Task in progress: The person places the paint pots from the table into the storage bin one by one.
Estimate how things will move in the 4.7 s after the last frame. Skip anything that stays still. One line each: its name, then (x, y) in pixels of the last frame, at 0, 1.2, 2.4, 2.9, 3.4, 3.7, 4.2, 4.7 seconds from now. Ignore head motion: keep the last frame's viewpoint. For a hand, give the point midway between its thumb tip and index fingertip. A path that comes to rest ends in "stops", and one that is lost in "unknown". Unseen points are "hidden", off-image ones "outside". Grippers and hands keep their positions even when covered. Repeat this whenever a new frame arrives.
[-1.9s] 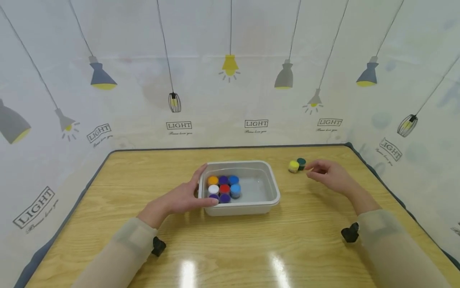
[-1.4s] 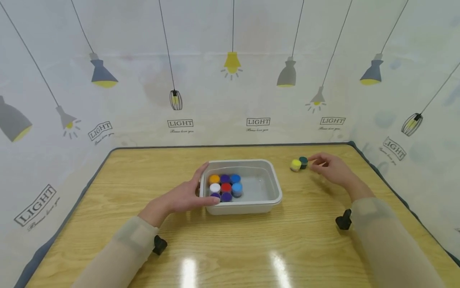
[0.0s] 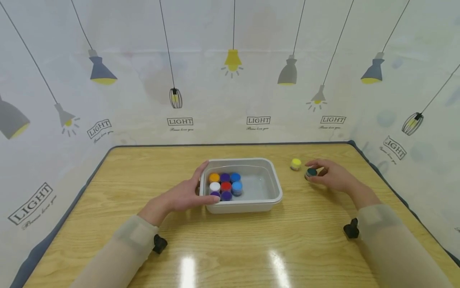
paint pot with dark green lid: (311, 174) (284, 169) (242, 185) (240, 192) (238, 196) stops
right hand: (303, 171) (282, 170) (240, 183) (239, 192) (239, 193) (240, 193) (240, 192) (243, 176)

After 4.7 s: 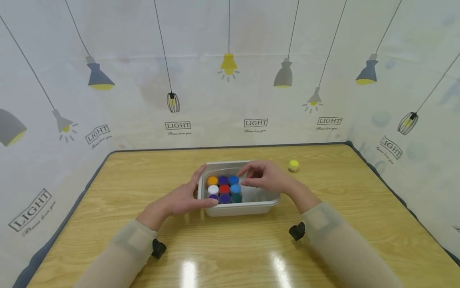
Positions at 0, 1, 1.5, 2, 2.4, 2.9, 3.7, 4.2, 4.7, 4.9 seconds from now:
paint pot with yellow lid: (293, 166) (293, 166) (293, 166) (293, 165) (293, 165) (292, 163) (263, 165) (247, 169) (244, 174) (244, 176)
right hand: (241, 178) (295, 181) (298, 169) (294, 162) (290, 163) (289, 162) (263, 165) (248, 170) (244, 174) (244, 175)

